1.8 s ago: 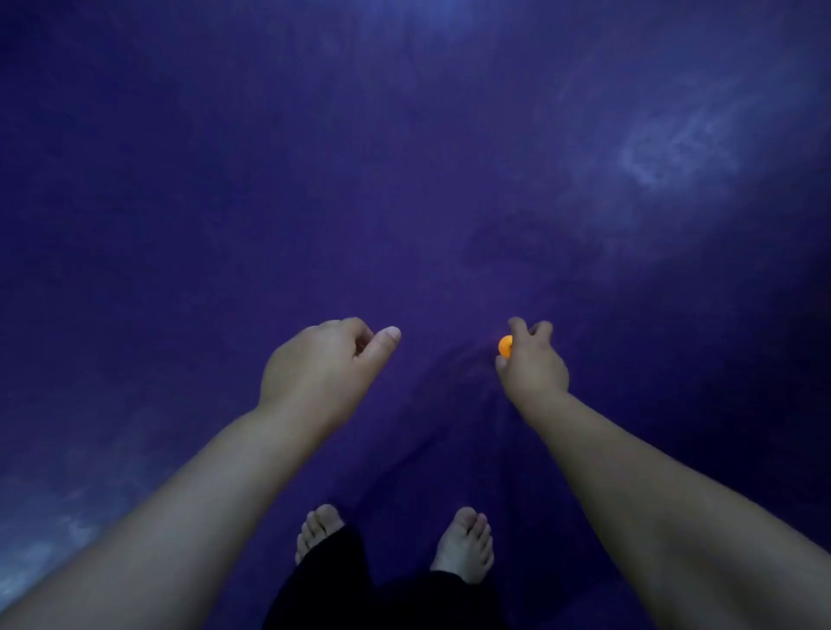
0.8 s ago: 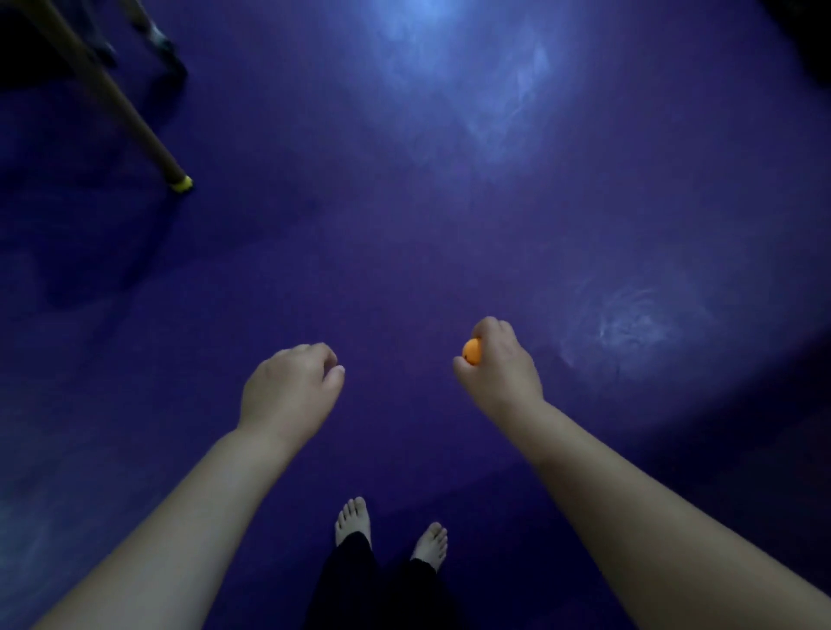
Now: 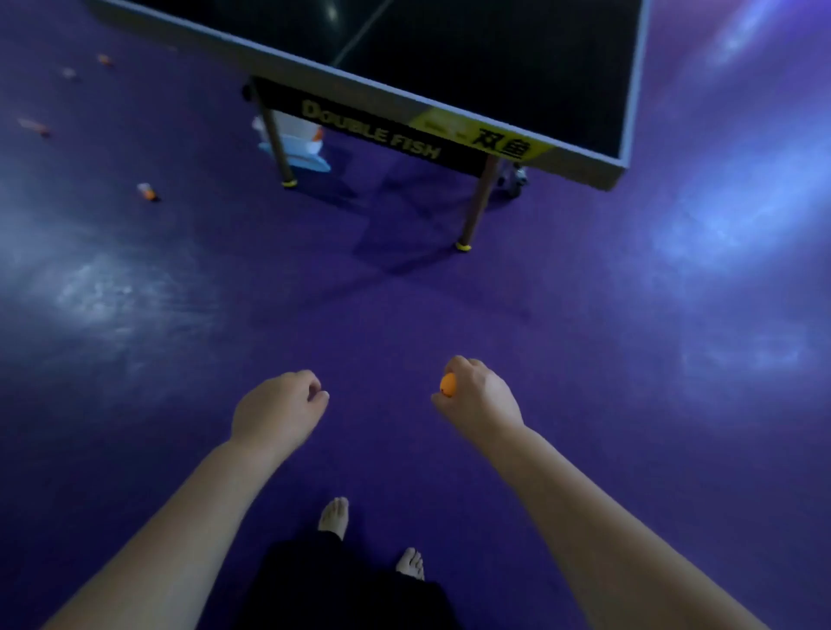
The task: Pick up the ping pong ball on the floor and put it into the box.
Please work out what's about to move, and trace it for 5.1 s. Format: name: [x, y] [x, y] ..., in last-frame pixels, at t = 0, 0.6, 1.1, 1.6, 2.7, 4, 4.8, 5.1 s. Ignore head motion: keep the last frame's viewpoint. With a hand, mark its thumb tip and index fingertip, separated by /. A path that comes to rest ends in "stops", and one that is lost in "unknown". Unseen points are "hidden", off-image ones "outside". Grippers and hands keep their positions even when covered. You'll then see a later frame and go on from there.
orange ping pong ball: [449, 384] [144, 276] [79, 150] outside outside [157, 169] [160, 163] [127, 120]
orange ping pong ball: [151, 196] [151, 196] [151, 196] [151, 196] [151, 196] [151, 196] [142, 186] [104, 131]
left hand: [323, 383]/[318, 383] outside outside outside outside [131, 180]/[145, 176] [132, 173]/[140, 172] [91, 115]/[97, 117]
right hand: [441, 391]/[450, 377] [101, 279]/[114, 267] [33, 140]/[47, 134] outside outside [148, 165]/[156, 166] [153, 160]/[160, 160] [118, 118]/[126, 118]

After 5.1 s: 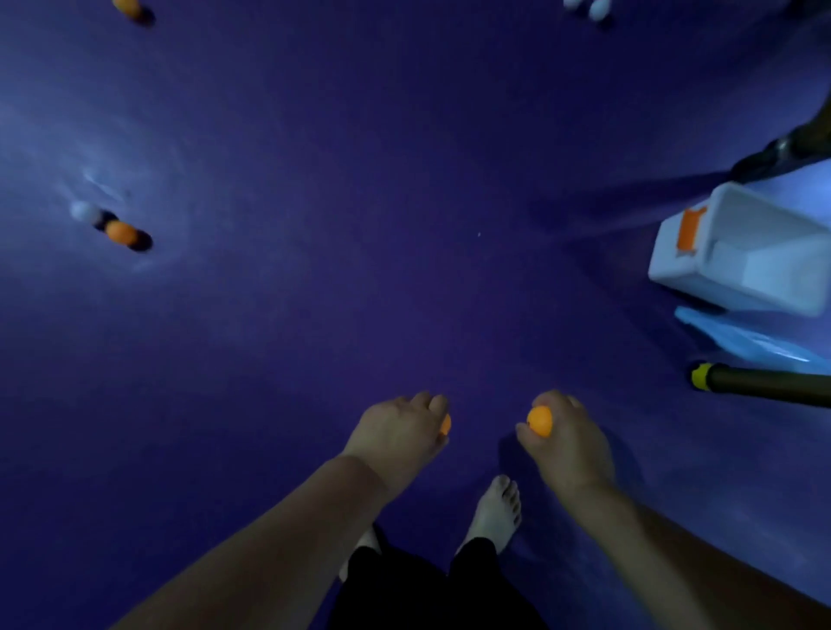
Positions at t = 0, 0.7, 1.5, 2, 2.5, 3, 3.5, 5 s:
white plastic box with orange latches: [743, 251] [743, 251] [743, 251] [743, 251] [744, 261] [690, 179] [564, 17] [196, 58]
orange ping pong ball: [540, 420] outside [817, 192] [748, 241] [723, 226] [715, 158] outside [140, 25]
white ping pong ball: hidden hidden hidden hidden hidden [702, 182] outside [130, 50]
orange ping pong ball: [444, 423] [678, 121] [723, 95] [712, 189] [734, 219] [719, 179] outside [122, 37]
left hand: [448, 427]/[440, 399] [751, 95]/[712, 59] [762, 80]/[743, 68] [714, 189]/[739, 172] [750, 204]/[773, 192] [665, 111]/[678, 94] [513, 4]/outside [151, 249]/[129, 231]
right hand: [521, 421]/[535, 408] [808, 167]/outside [826, 182]/[818, 193] [740, 254]/[776, 247] [720, 267]/[742, 285] [685, 207]/[722, 199] [602, 45]/[629, 2] [221, 40]/outside

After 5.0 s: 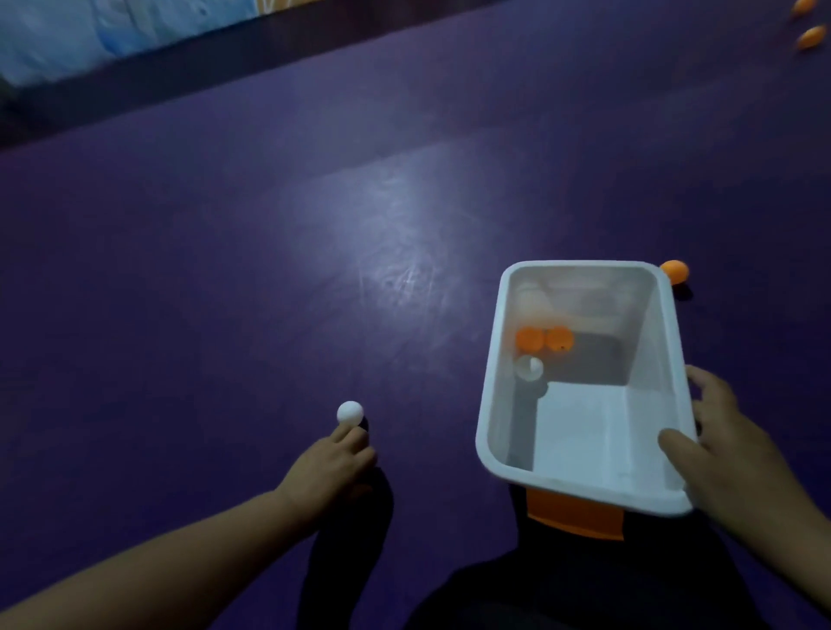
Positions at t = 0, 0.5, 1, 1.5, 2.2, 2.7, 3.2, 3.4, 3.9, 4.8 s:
white plastic box with orange latches: [587, 384] [577, 379] [614, 372] [769, 372] outside outside [827, 342] [808, 320] [808, 323] outside
orange ping pong ball: [560, 340] [548, 331] [636, 350] [736, 372] [811, 385] [774, 371] hidden hidden hidden hidden
white ping pong ball: [530, 369] [519, 351] [607, 355] [702, 358] [772, 390] [767, 389] [733, 367] [711, 350] [731, 332] [800, 359]
orange ping pong ball: [530, 340] [520, 330] [616, 332] [723, 335] [743, 364] hidden hidden hidden hidden hidden
white ping pong ball: [351, 414] [350, 412] [590, 330] [772, 439] [799, 424] [770, 421] [760, 398] [761, 374] [764, 341] outside
orange ping pong ball: [360, 487] [455, 466] [566, 441] [700, 412] outside outside hidden hidden hidden hidden
orange ping pong ball: [674, 271] [674, 271] [674, 271] [674, 271] [784, 229] outside outside outside outside hidden
orange ping pong ball: [671, 278] [671, 278] [671, 278] [671, 278] [673, 276] [815, 257] outside [828, 337] [788, 291] hidden
left hand: [354, 524]/[355, 491] [358, 413]/[337, 392] [615, 337]/[595, 324] [578, 282]/[565, 251] [681, 266]/[684, 257] outside [757, 274]/[759, 263] [733, 259]/[739, 251] [727, 264]/[743, 250] [823, 271]/[830, 248]
right hand: [661, 431]/[668, 368] [646, 427]/[652, 362] [694, 430]/[710, 365] outside outside outside outside outside outside outside

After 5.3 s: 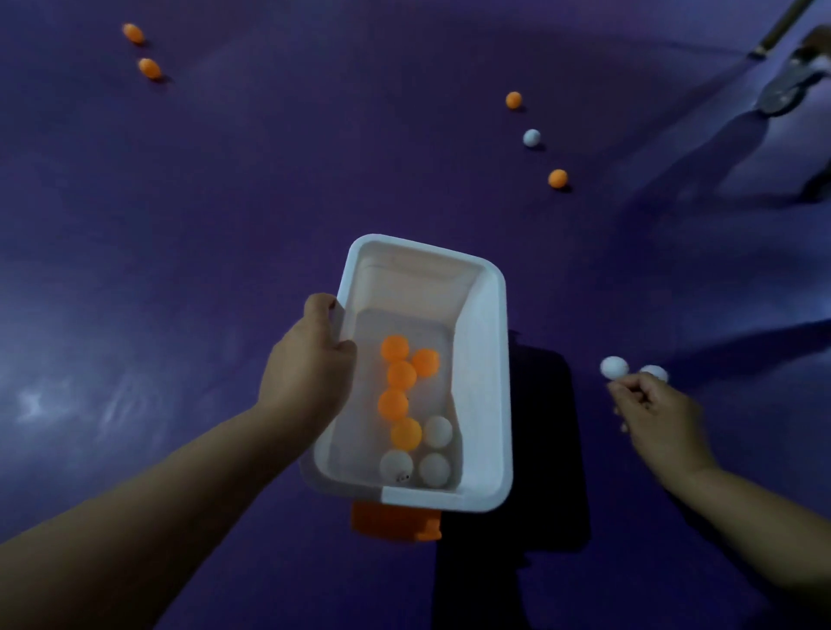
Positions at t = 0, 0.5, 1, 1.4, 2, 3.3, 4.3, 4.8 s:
white plastic box with orange latches: [414, 374] [513, 361] [515, 333] [498, 302] outside outside [468, 18] [410, 159]
white ping pong ball: [396, 466] [509, 439] [517, 403] [489, 374] hidden outside [476, 26] [419, 177]
white ping pong ball: [435, 470] [539, 442] [544, 403] [518, 374] hidden outside [489, 29] [438, 181]
white ping pong ball: [438, 433] [540, 403] [543, 368] [516, 334] hidden outside [487, 16] [436, 164]
white ping pong ball: [614, 368] [614, 368] [621, 368] [534, 254] outside outside [458, 15] [410, 137]
white ping pong ball: [654, 374] [651, 375] [614, 330] [569, 275] outside outside [459, 25] [410, 151]
left hand: [341, 336]/[337, 306] [454, 328]/[441, 299] [457, 309]/[447, 286] [430, 288]/[419, 252] outside outside [465, 19]/[458, 17] [511, 213]/[506, 224]
right hand: [617, 385]/[610, 400] [655, 374]/[660, 360] [608, 362]/[624, 359] [582, 215]/[575, 222] outside outside [567, 124]/[563, 134] [539, 123]/[543, 124]

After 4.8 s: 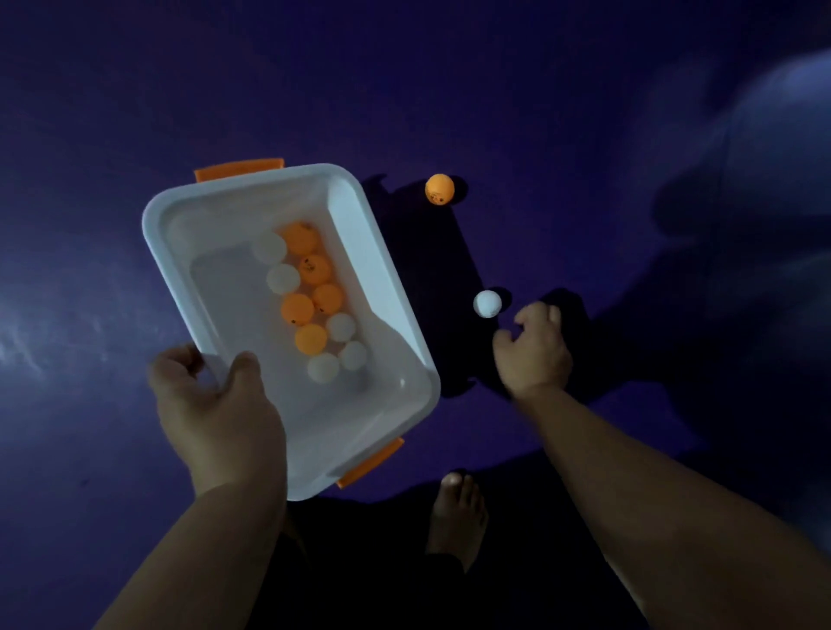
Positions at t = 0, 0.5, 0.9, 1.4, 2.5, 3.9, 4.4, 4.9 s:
white plastic box with orange latches: [293, 325] [254, 268] [202, 265] [76, 292] hidden outside outside outside
white ping pong ball: [323, 369] [287, 323] [244, 323] [153, 392] hidden hidden hidden hidden
white ping pong ball: [353, 356] [317, 309] [271, 303] [160, 344] hidden hidden hidden hidden
white ping pong ball: [340, 327] [302, 280] [253, 276] [131, 301] hidden hidden hidden hidden
white ping pong ball: [270, 248] [218, 192] [156, 192] outside hidden outside outside outside
white ping pong ball: [283, 279] [236, 225] [178, 224] outside hidden outside outside outside
orange ping pong ball: hidden hidden hidden [333, 241] hidden outside outside outside
white ping pong ball: [487, 304] [480, 244] [428, 233] [267, 197] hidden outside outside outside
orange ping pong ball: [440, 190] [440, 190] [441, 188] [189, 221] hidden outside outside outside
left hand: [480, 508]/[472, 481] [186, 302]/[154, 302] [142, 296]/[111, 291] outside unknown
right hand: [506, 333]/[513, 328] [468, 251]/[471, 233] [421, 197]/[447, 174] [115, 211]/[178, 144] unknown

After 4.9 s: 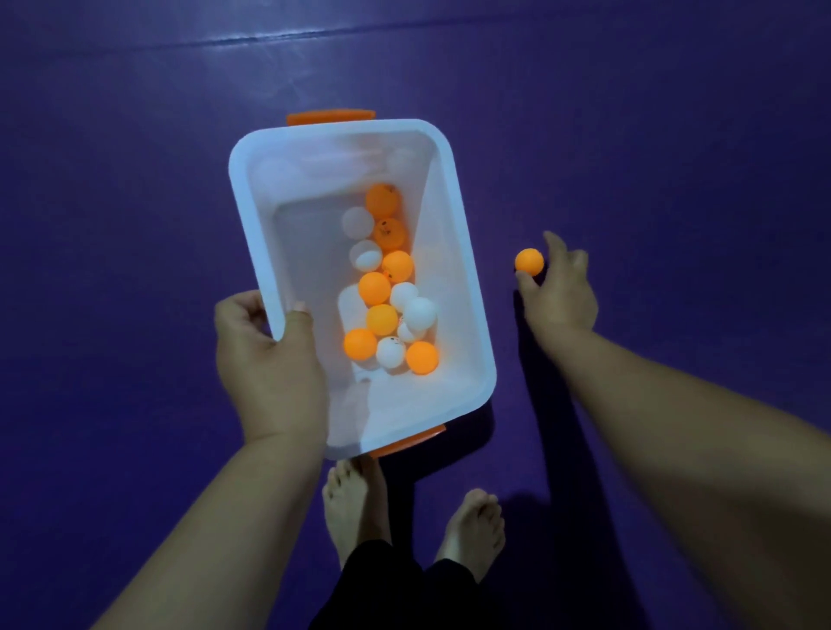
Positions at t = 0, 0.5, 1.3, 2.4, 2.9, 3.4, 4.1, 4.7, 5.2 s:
white plastic box with orange latches: [365, 283] [441, 256] hidden hidden hidden hidden hidden outside outside
white ping pong ball: [358, 223] [405, 136] hidden hidden hidden hidden hidden hidden hidden
white ping pong ball: [366, 256] [416, 201] hidden hidden hidden hidden hidden hidden hidden
orange ping pong ball: [422, 357] [503, 395] hidden hidden hidden hidden hidden hidden hidden
white ping pong ball: [419, 313] [506, 311] hidden hidden hidden hidden hidden hidden hidden
orange ping pong ball: [360, 344] [391, 362] hidden hidden hidden hidden hidden hidden hidden
orange ping pong ball: [503, 339] [628, 224] hidden hidden hidden hidden hidden hidden hidden
orange ping pong ball: [528, 262] [649, 134] hidden hidden hidden hidden hidden hidden hidden
left hand: [293, 299]/[275, 297] [315, 264]/[280, 256] unknown
right hand: [524, 271]/[552, 235] [667, 109]/[682, 81] unknown

